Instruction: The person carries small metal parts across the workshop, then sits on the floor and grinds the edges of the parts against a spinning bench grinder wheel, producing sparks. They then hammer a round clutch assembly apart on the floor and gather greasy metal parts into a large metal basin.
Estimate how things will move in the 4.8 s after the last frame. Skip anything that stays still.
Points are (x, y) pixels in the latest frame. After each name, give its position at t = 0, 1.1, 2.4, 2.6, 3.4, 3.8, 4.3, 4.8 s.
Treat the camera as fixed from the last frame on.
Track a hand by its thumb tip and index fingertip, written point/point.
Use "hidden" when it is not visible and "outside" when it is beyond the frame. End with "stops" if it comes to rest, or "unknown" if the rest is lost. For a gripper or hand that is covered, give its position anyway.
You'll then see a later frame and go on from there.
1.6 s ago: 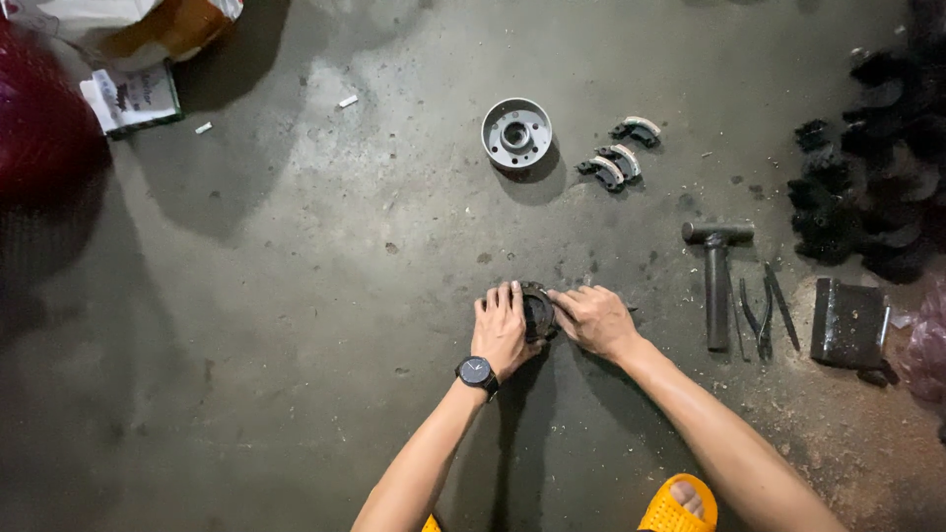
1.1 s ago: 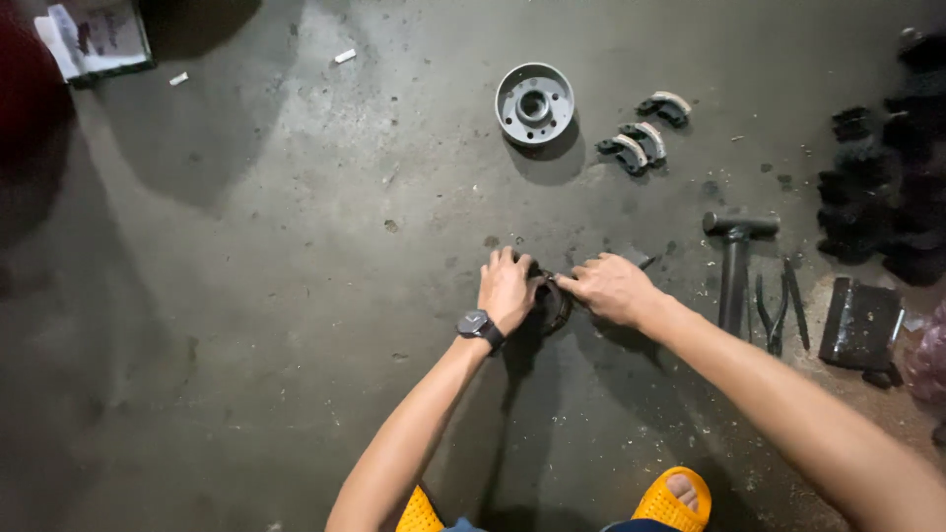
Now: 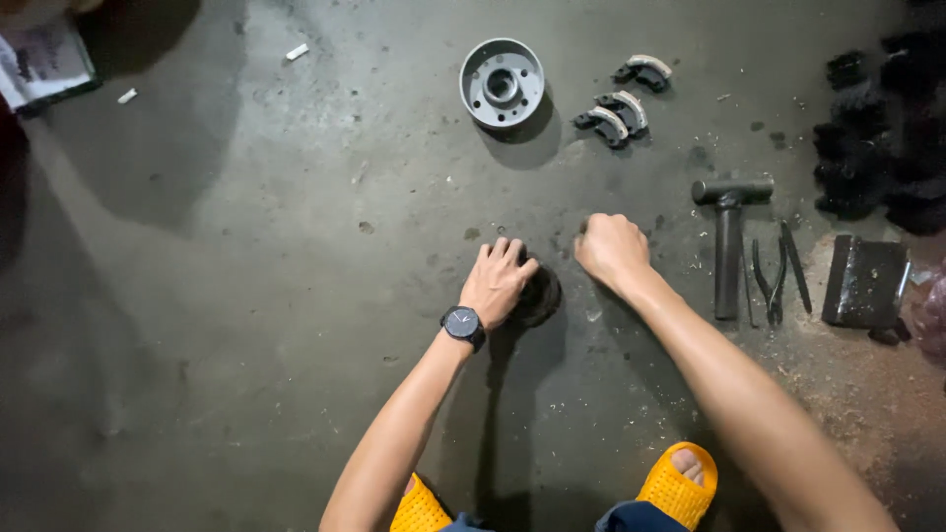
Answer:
metal hammer: (729, 239) (729, 239) (729, 239) (729, 239) (729, 239) (729, 239) (726, 221) (596, 320)
black-handled pry tool: hidden (616, 282) (618, 254) (615, 247) (601, 219) (637, 226) stops
left hand: (522, 274)/(530, 264) (534, 322)/(504, 255) (531, 265)/(526, 257) (533, 266)/(526, 258) (521, 272)/(521, 257) (523, 279)/(531, 265) (488, 257)/(480, 236) (547, 327)/(514, 258)
right hand: (584, 240)/(593, 238) (578, 279)/(578, 251) (580, 284)/(556, 265) (576, 285)/(557, 268) (579, 228)/(589, 222) (650, 232)/(659, 208) (711, 242)/(731, 235) (598, 354)/(600, 318)

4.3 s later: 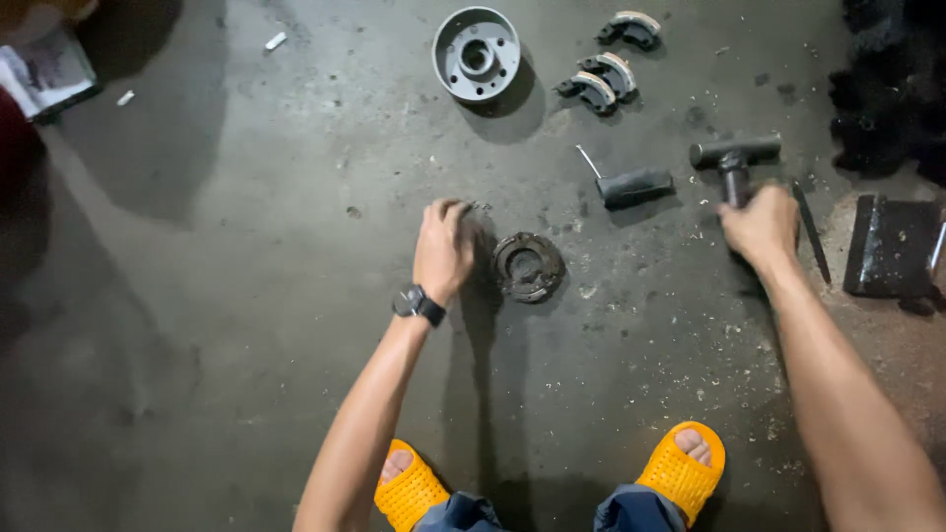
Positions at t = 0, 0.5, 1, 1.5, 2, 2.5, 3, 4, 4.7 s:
round dark clutch base plate: (528, 267) (522, 267) (519, 268) (514, 273) (510, 276) (513, 274) stops
thin metal retaining ring: (528, 265) (522, 263) (516, 262) (511, 261) (481, 204) stops
metal hammer: (736, 185) (583, 290) (574, 272) (588, 265) (599, 264) (545, 299) (533, 288) (550, 277) (539, 304)
left hand: (478, 232)/(469, 211) (538, 300)/(499, 230) (530, 307)/(490, 237) (500, 243)/(494, 226) (458, 211)/(447, 197) (534, 307)/(489, 237) (539, 302)/(498, 231) (523, 308)/(507, 231) (538, 307)/(492, 236)
right hand: (719, 207)/(742, 199) (584, 324)/(586, 288) (574, 307)/(581, 254) (589, 294)/(600, 254) (596, 295)/(611, 262) (550, 325)/(554, 280) (548, 316)/(548, 268) (557, 312)/(559, 266) (547, 332)/(553, 284)

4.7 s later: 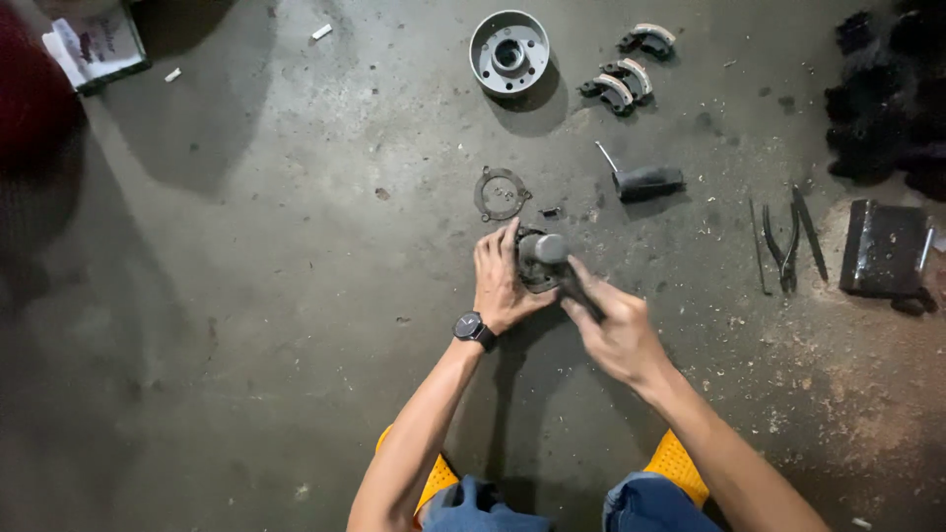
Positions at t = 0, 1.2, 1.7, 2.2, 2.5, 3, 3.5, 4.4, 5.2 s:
round dark clutch base plate: (537, 263) (548, 263) (547, 259) (558, 264) (553, 268) (556, 261) (524, 274) (519, 275) (528, 286)
dark curved clutch shoe: hidden hidden hidden hidden hidden hidden (500, 246) (451, 237) (451, 237)
metal hammer: (563, 275) (648, 241) (710, 259) stops
thin metal rod: (757, 247) (757, 247) (757, 247) (757, 247) (757, 247) (757, 247) (757, 247) (757, 247) (678, 270)
left hand: (553, 293)/(514, 220) (546, 270)/(499, 195) (527, 260)/(505, 261) (551, 266)/(557, 242) (537, 256)/(528, 245) (540, 250)/(542, 249) (509, 250)/(507, 238) (495, 254)/(492, 234) (515, 284)/(535, 250)
right hand: (570, 301)/(577, 255) (642, 274)/(657, 235) (631, 266)/(640, 246) (574, 277)/(572, 256) (572, 262)/(578, 249) (583, 258)/(561, 268) (578, 262)/(577, 255) (641, 217)/(642, 206) (721, 213)/(725, 210)

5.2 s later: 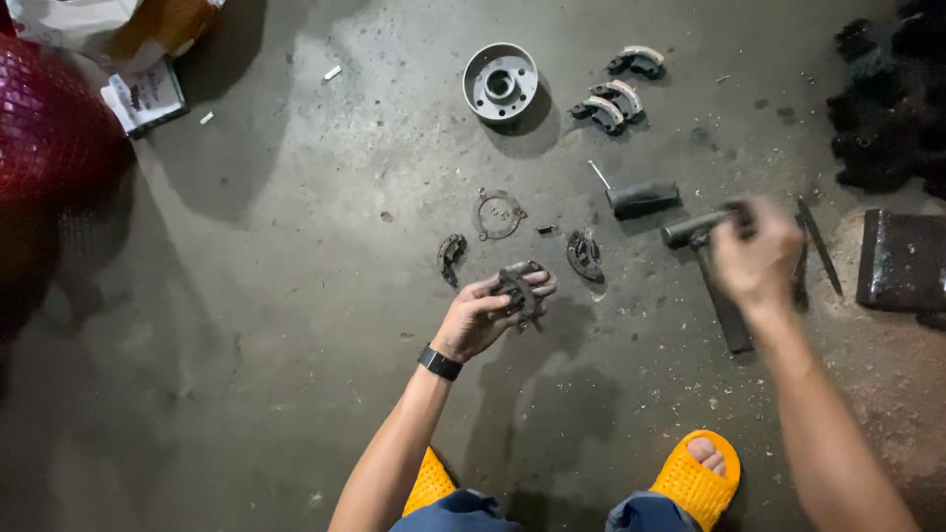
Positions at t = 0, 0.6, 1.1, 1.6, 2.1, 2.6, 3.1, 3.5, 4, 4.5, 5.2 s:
dark curved clutch shoe: (451, 257) (451, 257) (451, 257) (452, 243) (489, 270) (513, 318) (443, 230) (450, 243) stops
dark curved clutch shoe: (585, 256) (585, 256) (585, 256) (585, 256) (585, 256) (585, 256) (585, 256) (580, 246) (518, 271) (508, 278) (524, 316)
dark curved clutch shoe: (516, 287) (512, 280) (466, 290) (449, 295) (429, 301) stops
thin metal rod: (677, 286) (599, 303) (583, 308) (641, 230) (577, 277) (589, 313) (643, 213) (629, 282) (599, 293) (606, 294) (590, 323)
left hand: (507, 298)/(530, 265) (520, 302)/(536, 272) (487, 307)/(483, 286) (460, 253)/(443, 242) (485, 276)/(498, 251) (514, 328)/(522, 305) (459, 240)/(449, 225) (493, 256)/(490, 244) (518, 265)/(524, 261) (499, 277)/(515, 256) (521, 321)/(530, 298)
right hand: (721, 224)/(726, 221) (549, 306)/(551, 295) (549, 319)/(568, 314) (612, 220)/(605, 215) (529, 281)/(530, 268) (525, 343)/(538, 320) (599, 218)/(602, 214) (574, 268)/(602, 261) (553, 294)/(551, 261) (563, 283)/(553, 263) (533, 335)/(546, 322)

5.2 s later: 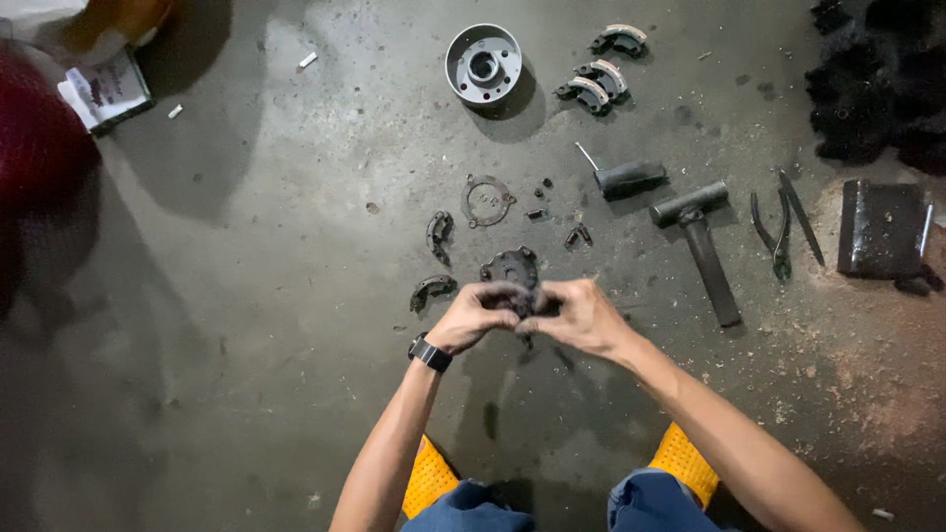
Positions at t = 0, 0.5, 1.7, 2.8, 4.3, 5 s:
dark curved clutch shoe: (439, 236) (439, 236) (439, 236) (435, 252) (605, 275) (718, 161)
dark curved clutch shoe: (517, 304) (480, 274) (413, 271) (412, 276) (668, 267) outside
dark curved clutch shoe: (432, 291) (432, 291) (421, 288) (414, 279) (664, 268) outside
thin metal rod: (584, 307) (640, 210) (662, 259) stops
left hand: (513, 310)/(521, 287) (488, 283)/(485, 269) (437, 284)/(434, 273) (423, 300)/(422, 277) (592, 267)/(593, 218) (651, 151)/(693, 174)
right hand: (526, 323)/(539, 309) (591, 212)/(585, 202) (546, 221)/(547, 208) (446, 241)/(421, 227) (605, 253)/(573, 244) (697, 213)/(738, 102)

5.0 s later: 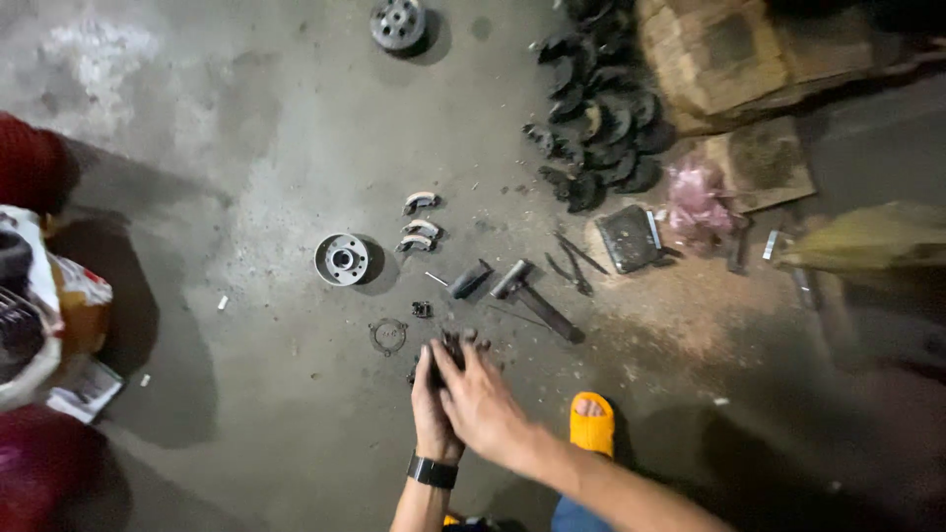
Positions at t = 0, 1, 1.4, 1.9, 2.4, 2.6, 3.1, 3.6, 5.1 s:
dark curved clutch shoe: (448, 356) (82, 240) outside outside outside outside outside outside outside
dark curved clutch shoe: (448, 356) (91, 246) outside outside outside outside outside outside outside
dark curved clutch shoe: (448, 356) (91, 246) outside outside outside outside outside outside outside
left hand: (424, 351)/(455, 341) (128, 269)/(150, 274) outside/(14, 59) outside outside outside outside outside outside
right hand: (445, 391)/(437, 337) (77, 259)/(103, 250) outside outside outside outside outside outside outside

